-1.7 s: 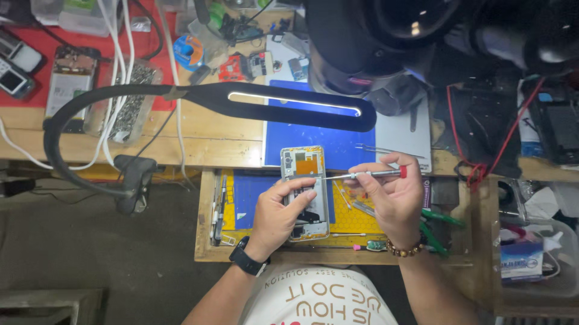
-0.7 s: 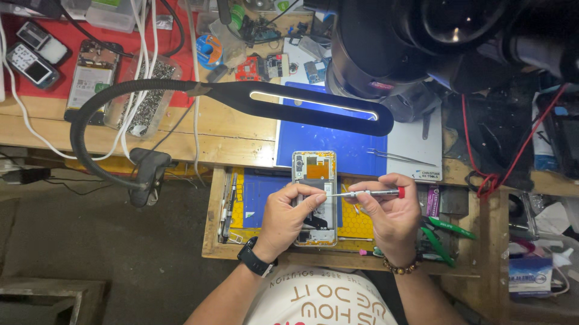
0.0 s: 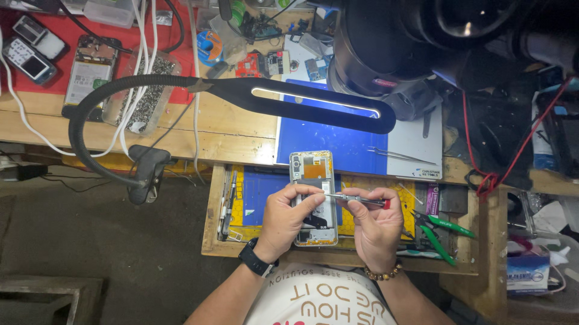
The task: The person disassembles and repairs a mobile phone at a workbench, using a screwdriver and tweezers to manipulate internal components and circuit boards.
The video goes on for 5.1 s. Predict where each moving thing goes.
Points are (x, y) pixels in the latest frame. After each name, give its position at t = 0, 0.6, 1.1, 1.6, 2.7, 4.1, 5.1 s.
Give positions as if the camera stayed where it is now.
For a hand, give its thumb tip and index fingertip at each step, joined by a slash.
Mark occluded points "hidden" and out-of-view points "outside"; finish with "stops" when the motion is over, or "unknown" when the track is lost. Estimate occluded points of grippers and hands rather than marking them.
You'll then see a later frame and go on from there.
opened smartphone with orange patch: (314, 199) (317, 201) (318, 201) (321, 189) (325, 188) (313, 191) (311, 193)
silver precision screwdriver with red cap: (360, 200) (338, 200) (333, 199) hidden hidden (367, 167) (367, 177)
left hand: (321, 198)/(323, 193) (325, 204)/(326, 197) (324, 205)/(327, 198) (328, 188)/(328, 179) (329, 186)/(330, 178) (322, 193)/(325, 183) (314, 190)/(318, 181)
right hand: (356, 204)/(371, 194) (331, 208)/(349, 196) (332, 206)/(341, 196) (314, 179)/(316, 167) (309, 165)/(304, 142) (356, 166)/(367, 158) (370, 177)/(382, 162)

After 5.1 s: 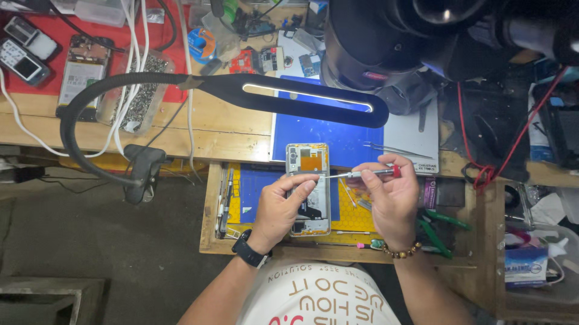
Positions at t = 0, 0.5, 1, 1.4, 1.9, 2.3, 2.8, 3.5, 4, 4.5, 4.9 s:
opened smartphone with orange patch: (308, 190) (307, 192) (308, 195) (309, 198) (314, 201) (316, 200) (315, 197) (317, 197) (317, 198) (318, 197) (314, 193)
silver precision screwdriver with red cap: (365, 173) (359, 185) (360, 188) (364, 180) (349, 174) (338, 171) hidden hidden hidden hidden hidden
left hand: (312, 187)/(316, 178) (316, 194)/(315, 191) (318, 198)/(316, 194) (319, 201)/(320, 191) (321, 205)/(327, 197) (322, 204)/(326, 196) (323, 194)/(325, 187) (325, 194)/(327, 185) (325, 194)/(327, 186) (326, 194)/(327, 186) (322, 191)/(325, 183)
right hand: (367, 173)/(379, 157) (353, 189)/(368, 170) (354, 194)/(367, 176) (356, 184)/(375, 167) (333, 177)/(350, 161) (330, 175)/(338, 161) (303, 153)/(298, 124) (307, 149)/(301, 126) (305, 149)/(299, 124) (307, 148)/(299, 124) (304, 149)/(294, 122)

